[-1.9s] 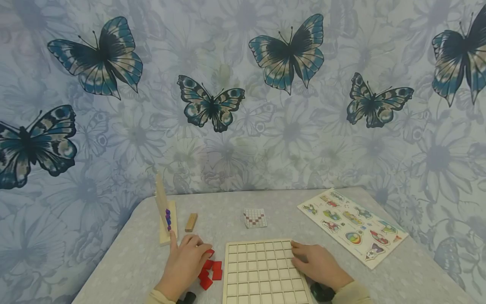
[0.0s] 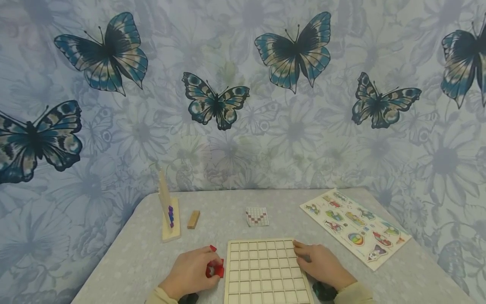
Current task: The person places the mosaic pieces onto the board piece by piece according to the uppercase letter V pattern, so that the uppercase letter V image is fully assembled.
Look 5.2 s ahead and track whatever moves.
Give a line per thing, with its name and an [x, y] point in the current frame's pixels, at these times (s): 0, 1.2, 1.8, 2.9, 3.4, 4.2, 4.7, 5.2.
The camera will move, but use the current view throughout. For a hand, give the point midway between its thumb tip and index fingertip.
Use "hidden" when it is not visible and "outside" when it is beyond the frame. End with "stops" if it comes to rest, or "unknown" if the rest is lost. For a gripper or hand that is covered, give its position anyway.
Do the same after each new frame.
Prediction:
red square mosaic tile: [219, 271] [235, 276] [258, 292] [268, 296] stops
left hand: [214, 272] [229, 277] [252, 295] [263, 297] [263, 300] [240, 261] [213, 250] [210, 256]

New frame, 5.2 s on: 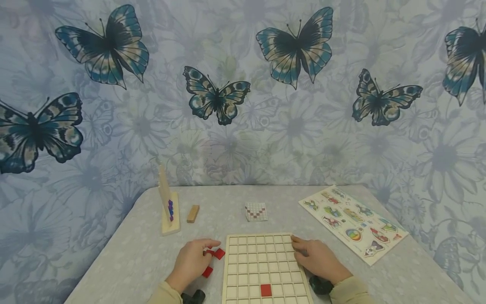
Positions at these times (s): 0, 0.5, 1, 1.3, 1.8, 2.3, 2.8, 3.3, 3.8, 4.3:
red square mosaic tile: [219, 253] [219, 254] [219, 254] [220, 253] [220, 254] [219, 252] [218, 250] [238, 261] [245, 271] [249, 279]
left hand: [209, 249] [210, 252] [216, 254] [217, 254] [216, 254] [215, 252] [215, 250] [233, 261] [241, 271] [244, 278]

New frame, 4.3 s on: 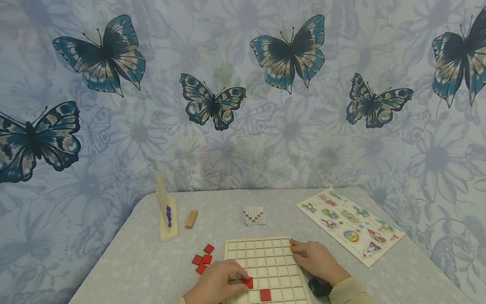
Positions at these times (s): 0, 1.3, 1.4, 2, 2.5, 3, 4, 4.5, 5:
left hand: [244, 283] [246, 286] [246, 286] [246, 286] [247, 286] [246, 285] [201, 246] [204, 249] [203, 250]

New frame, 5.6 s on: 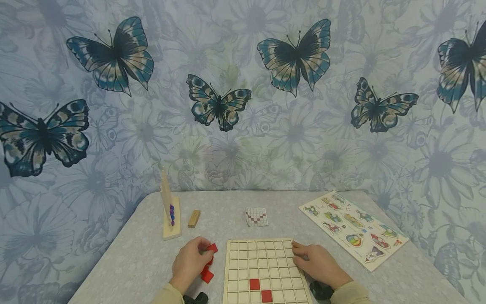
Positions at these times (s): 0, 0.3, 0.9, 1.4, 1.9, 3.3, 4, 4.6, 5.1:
red square mosaic tile: [213, 248] [213, 248] [215, 248] [228, 252] [241, 268] [243, 273] stops
left hand: [205, 249] [206, 249] [208, 246] [220, 249] [235, 264] [238, 271] [237, 272] [235, 263] [206, 244]

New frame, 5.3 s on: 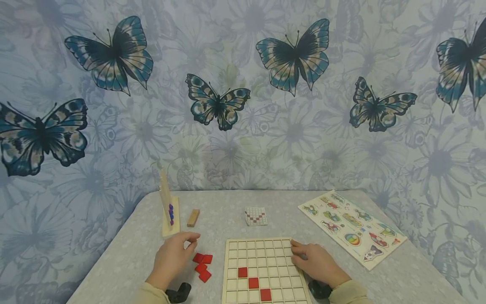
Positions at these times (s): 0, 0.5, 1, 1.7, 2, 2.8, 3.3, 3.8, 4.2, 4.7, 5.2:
red square mosaic tile: [198, 258] [198, 258] [200, 259] [200, 257] [199, 257] [206, 251] [226, 259] [232, 262] stops
left hand: [192, 241] [190, 254] [192, 257] [193, 256] [192, 256] [199, 248] [219, 255] [224, 260] stops

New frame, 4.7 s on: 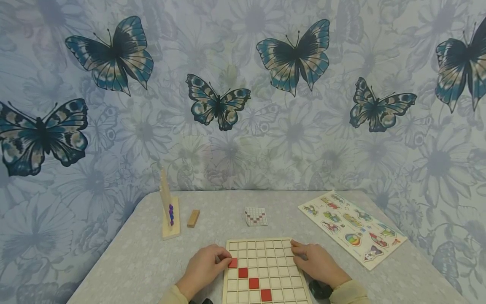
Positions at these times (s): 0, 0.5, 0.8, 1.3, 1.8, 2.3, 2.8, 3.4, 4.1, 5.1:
red square mosaic tile: [208, 260] [208, 260] [208, 260] [208, 260] [208, 259] [209, 259] [210, 260] [211, 258] [220, 256] [264, 278]
left hand: [227, 262] [227, 263] [226, 259] [204, 247] [201, 260] [202, 261] [201, 260] [202, 257] [212, 254] [256, 272]

